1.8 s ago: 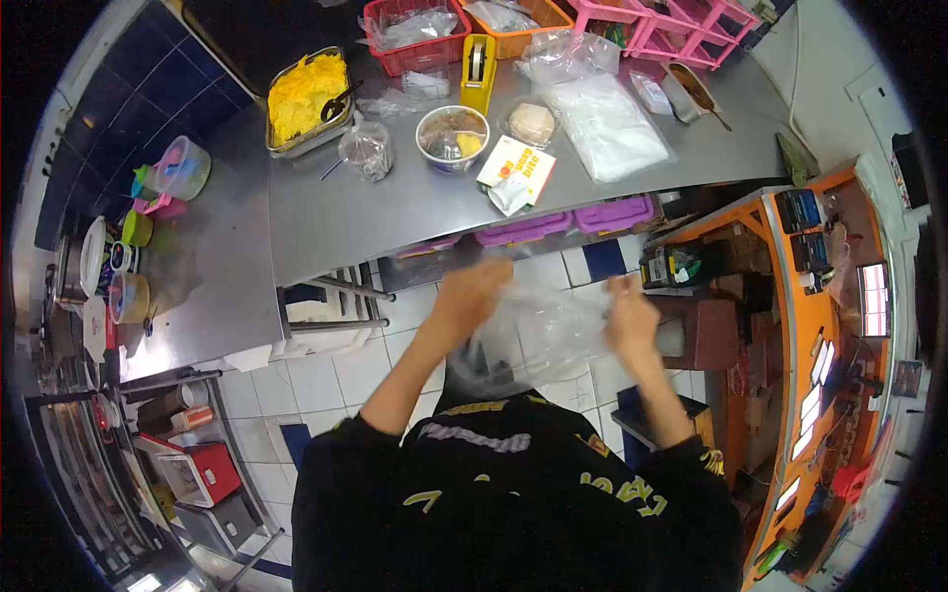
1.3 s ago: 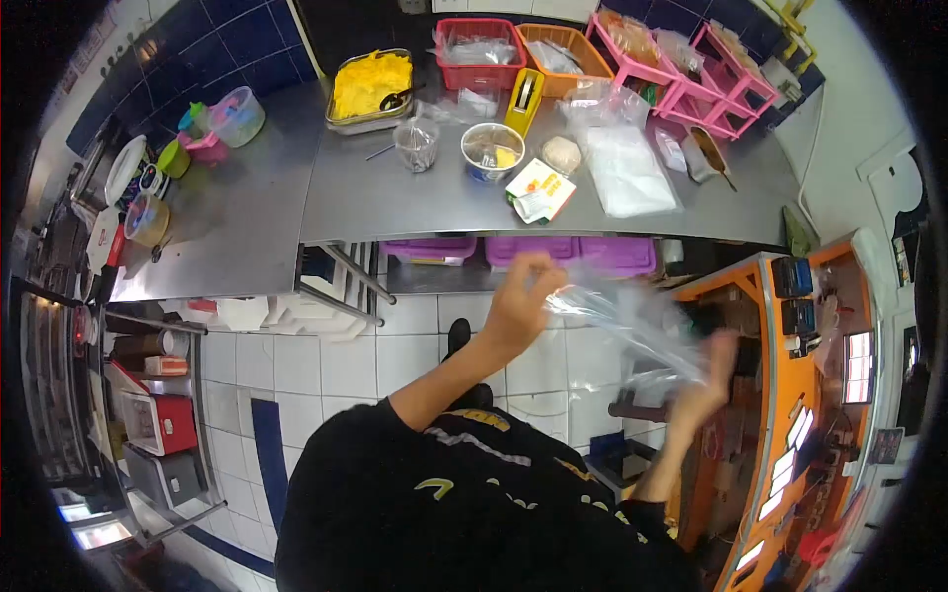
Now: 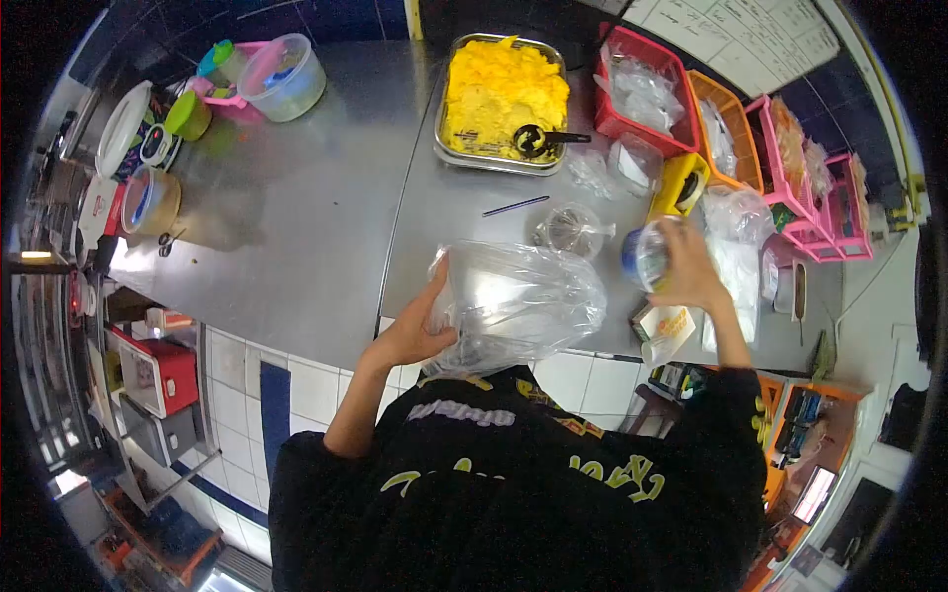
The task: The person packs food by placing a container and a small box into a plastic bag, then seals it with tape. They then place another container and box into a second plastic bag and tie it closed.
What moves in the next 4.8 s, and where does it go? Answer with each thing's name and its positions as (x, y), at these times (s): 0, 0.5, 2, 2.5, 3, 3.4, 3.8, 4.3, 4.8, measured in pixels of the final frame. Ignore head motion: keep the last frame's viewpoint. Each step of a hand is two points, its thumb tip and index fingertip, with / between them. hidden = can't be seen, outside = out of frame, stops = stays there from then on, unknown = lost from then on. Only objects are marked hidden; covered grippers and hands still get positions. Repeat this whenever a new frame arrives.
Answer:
large clear plastic bag: (518, 303) (504, 317) (499, 316) (487, 317) (494, 310) stops
round lidded food bowl: (647, 256) (484, 294) (495, 291) stops
clear clamshell of rice: (693, 278) (693, 278) (667, 294) (497, 301) stops
white paper receipt: (662, 348) (662, 348) (662, 348) (662, 348) (662, 348) (657, 343) (678, 340) (680, 306) (664, 310)
left hand: (451, 330)/(442, 255) (447, 331)/(439, 258) (477, 350)/(458, 260) (494, 322)/(472, 269) (488, 326)/(469, 269) (504, 317)/(495, 267) (654, 374)/(663, 363) (682, 340)/(679, 324) (682, 336)/(683, 324)
right hand: (658, 293)/(660, 216) (492, 346)/(479, 248) (695, 311)/(682, 253) (505, 316)/(534, 239) (695, 325)/(677, 332) (663, 342)/(682, 331) (698, 314)/(691, 309) (687, 316)/(700, 275) (705, 262)/(715, 250)

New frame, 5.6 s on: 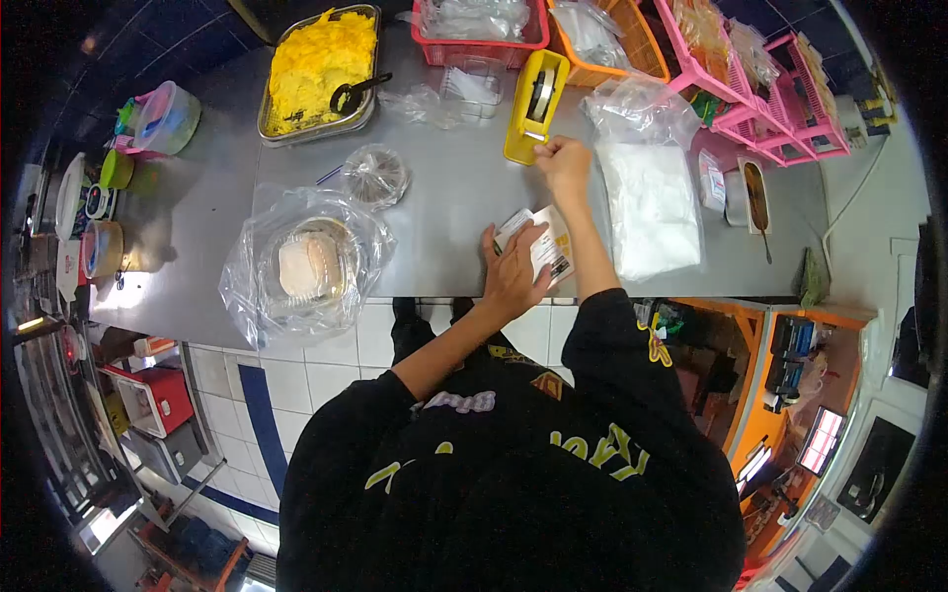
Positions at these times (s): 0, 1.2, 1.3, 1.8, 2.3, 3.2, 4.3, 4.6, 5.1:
large clear plastic bag: (305, 266) (305, 266) (305, 266) (305, 266) (304, 273) (298, 285) (543, 236) (547, 211) (526, 238)
small printed paper food box: (539, 249) (539, 249) (539, 249) (542, 254) (306, 274) (209, 289) (541, 224) (530, 248) (530, 248)
white paper receipt: (521, 237) (542, 260) (544, 262) (525, 256) (262, 274) (206, 288) (565, 222) (549, 236) (549, 236)
left hand: (545, 267)/(538, 228) (540, 276)/(543, 232) (540, 277)/(549, 238) (534, 269)/(541, 232) (246, 311)/(234, 284) (176, 335)/(163, 283) (614, 209)/(659, 176) (682, 94)/(678, 52) (497, 23)/(489, 4)
right hand: (536, 149)/(545, 155) (549, 238)/(553, 192) (568, 225)/(584, 183) (537, 267)/(574, 226) (329, 317)/(323, 212) (339, 210)/(342, 213) (694, 188)/(675, 177) (621, 32)/(620, 25) (509, 24)/(513, 20)

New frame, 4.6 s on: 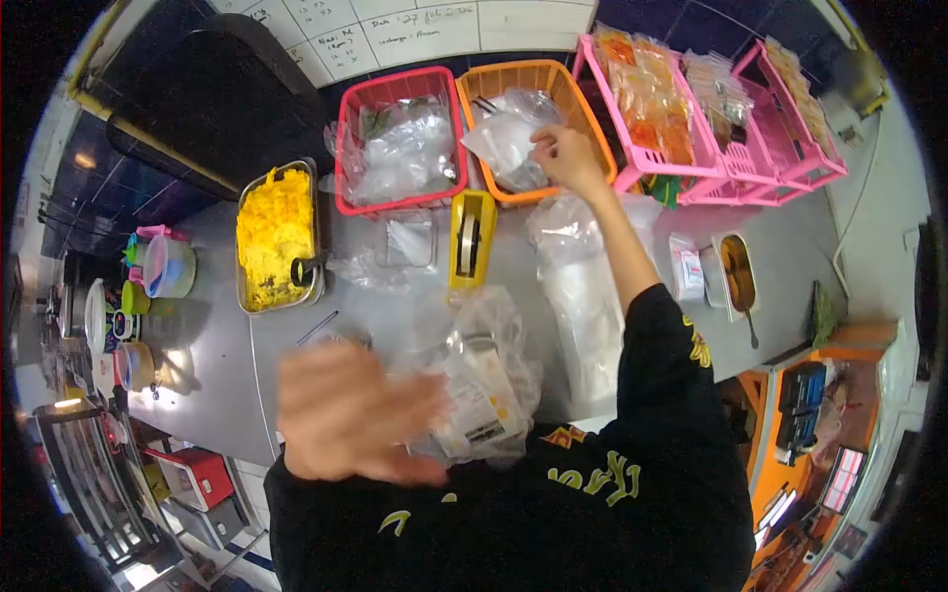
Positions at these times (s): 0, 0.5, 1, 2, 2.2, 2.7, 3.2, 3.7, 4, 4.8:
crumpled clear plastic packet: (403, 155) (402, 148) (413, 149) (432, 141) (525, 123) (517, 138) (518, 142) (515, 140) (518, 143) (525, 137)
left hand: (439, 436)/(432, 389) (405, 180)/(395, 155) (406, 173)/(404, 164) (414, 147)/(418, 116) (529, 150)/(526, 113) (516, 169)/(519, 139) (534, 189)/(526, 188) (531, 177)/(525, 178) (557, 188)/(525, 199) (529, 140)/(518, 134)
right hand: (536, 151)/(535, 139) (420, 173)/(425, 165) (444, 124)/(437, 118) (542, 189)/(533, 189) (540, 132)/(537, 126) (525, 166)/(524, 164) (577, 133)/(576, 127) (561, 133)/(561, 136) (563, 135)/(564, 139) (579, 145)/(590, 149)

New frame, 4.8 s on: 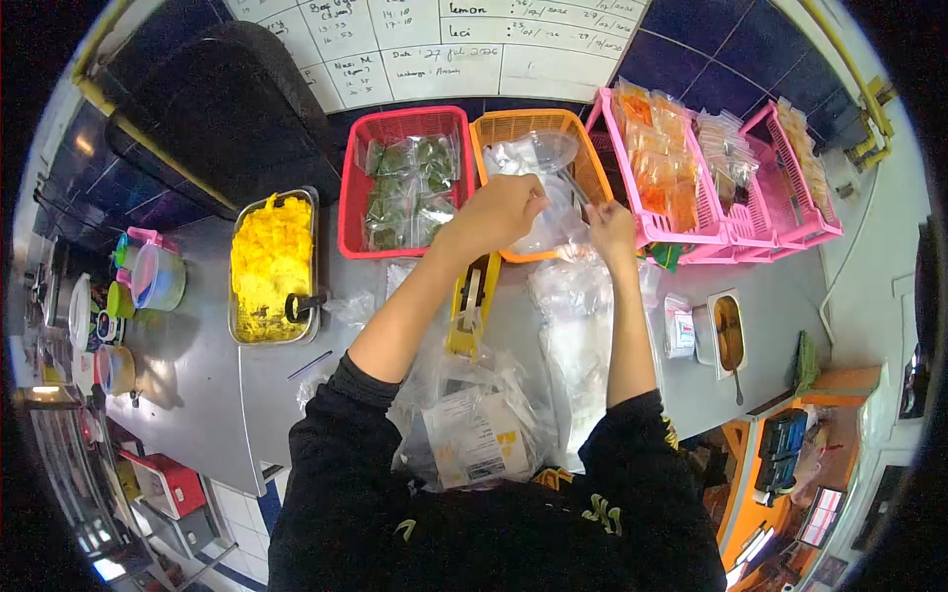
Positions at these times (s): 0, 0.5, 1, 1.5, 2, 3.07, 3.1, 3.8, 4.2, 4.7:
large clear plastic bag: (474, 422) (474, 422) (471, 425) (460, 410) (465, 418) (488, 445) (487, 448) (520, 487) (533, 483) (528, 482)
round lidded food bowl: hidden hidden hidden hidden hidden hidden hidden (456, 485) (462, 476) (466, 464)
small printed paper food box: (474, 437) (474, 437) (474, 437) (474, 437) (474, 437) (456, 513) (460, 522) (496, 535) (510, 528) (519, 522)
white paper receipt: (477, 447) (477, 447) (477, 447) (477, 447) (477, 447) (447, 519) (448, 530) (499, 550) (513, 547) (518, 540)
black plastic utensil: (579, 200) (620, 222) (551, 417) (421, 365) hidden hidden hidden hidden hidden hidden
left hand: (548, 210)/(536, 199) (616, 260)/(605, 251) (373, 488)/(368, 452) (354, 474)/(357, 434) (364, 490)/(364, 455) (395, 524)/(383, 531) (408, 529)/(395, 542) (445, 474)/(469, 465) (465, 487)/(485, 476) (476, 486)/(493, 470)
right hand: (591, 208)/(600, 211) (625, 248)/(597, 252) (517, 485)/(535, 423) (462, 368)/(460, 363) (446, 385)/(443, 379) (558, 546)/(556, 529) (536, 549)/(530, 539) outside outside outside

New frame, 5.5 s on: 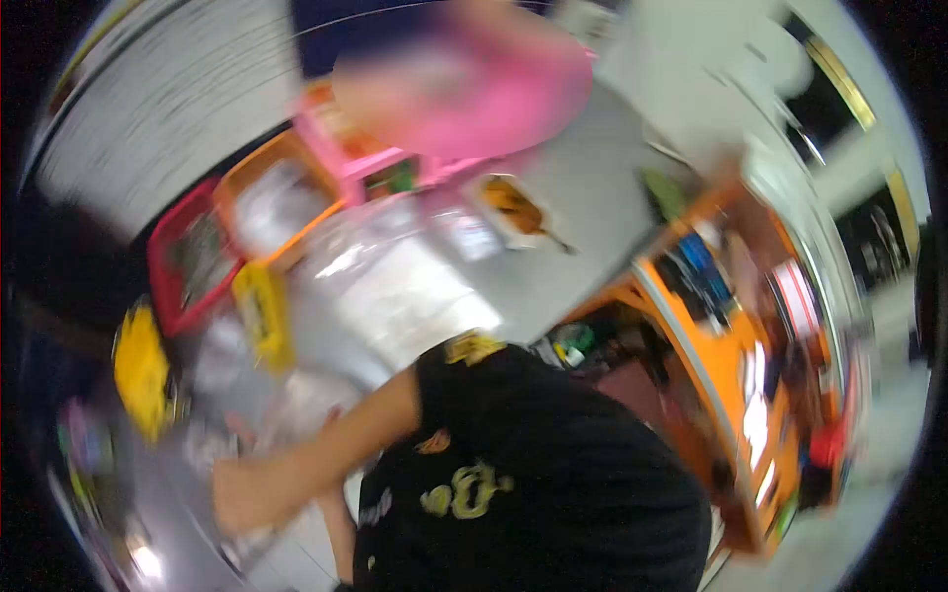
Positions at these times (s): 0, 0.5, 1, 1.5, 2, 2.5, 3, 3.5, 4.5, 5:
large clear plastic bag: (304, 422) (296, 389) (298, 411) (258, 433) (233, 497) (250, 517) (235, 517) (227, 514) (222, 524) (225, 523)
round lidded food bowl: hidden hidden hidden hidden (268, 439) (247, 487) (216, 492) (204, 487) hidden hidden
small printed paper food box: hidden hidden (307, 402) (267, 434) (216, 527) (250, 530) (213, 531) (212, 516) (216, 530) (221, 525)
white paper receipt: hidden hidden (310, 396) (278, 436) hidden hidden hidden hidden hidden hidden
thin white cable tie: hidden hidden hidden hidden hidden hidden hidden (186, 431) (187, 501) (181, 502)
left hand: (374, 450)/(318, 395) (324, 430)/(291, 412) (294, 391)/(287, 380) (215, 433)/(235, 433) (134, 560)/(172, 560) (226, 535)/(234, 527) (231, 530)/(217, 513) (237, 521)/(232, 525) (211, 520)/(212, 515) (212, 511)/(218, 514)
right hand: (274, 460)/(252, 458) (201, 446)/(197, 428) (237, 492)/(223, 475) (379, 385)/(358, 332) (348, 466)/(278, 436) (205, 332)/(208, 331) (215, 318)/(213, 312) (190, 435)/(181, 429) (193, 507)/(188, 505) (195, 519)/(179, 503)

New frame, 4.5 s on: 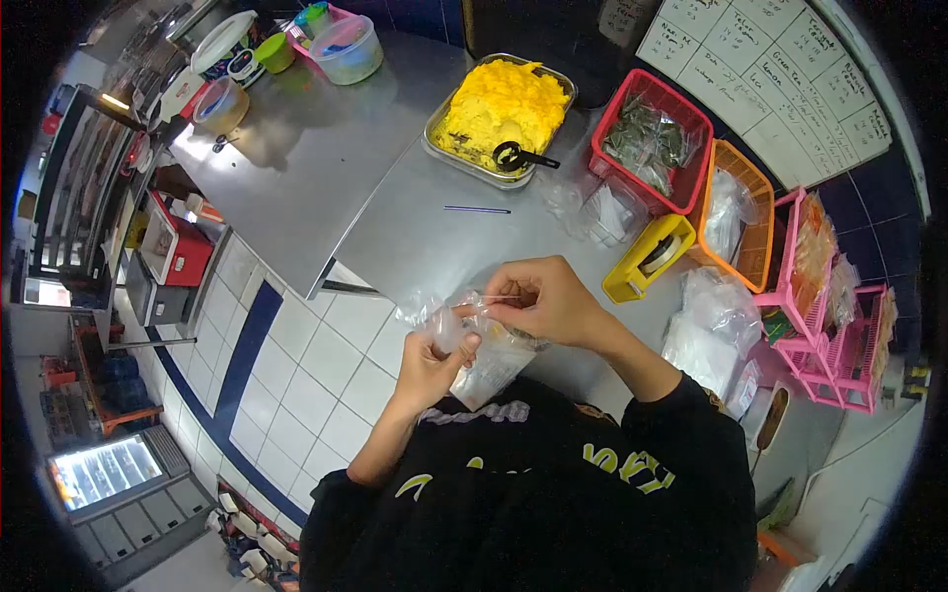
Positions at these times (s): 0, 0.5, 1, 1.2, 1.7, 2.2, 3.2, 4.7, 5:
small printed paper food box: (493, 363) (498, 363) (492, 363) (494, 364) (491, 363) (491, 358) (482, 361) (481, 337) (476, 328)
drink cup in clear plastic bag: hidden hidden hidden hidden (515, 318) (510, 315) (512, 280) (551, 375) (525, 360)
thin white cable tie: (496, 300) (493, 296) (476, 286) (477, 289) (473, 278) (464, 298) (469, 303) (582, 344) (522, 335)
left hand: (479, 334)/(476, 323) (488, 327)/(479, 327) (477, 322)/(469, 311) (472, 313)/(465, 307) (462, 314)/(464, 304) (452, 310)/(463, 305) (455, 309)/(468, 305) (463, 354)/(477, 341) (468, 358)/(472, 354)
right hand: (494, 313)/(490, 303) (480, 323)/(489, 293) (471, 318)/(482, 287) (468, 316)/(484, 287) (465, 307)/(477, 278) (471, 285)/(470, 265) (504, 318)/(497, 307) (564, 349)/(557, 347) (522, 329)/(511, 327)

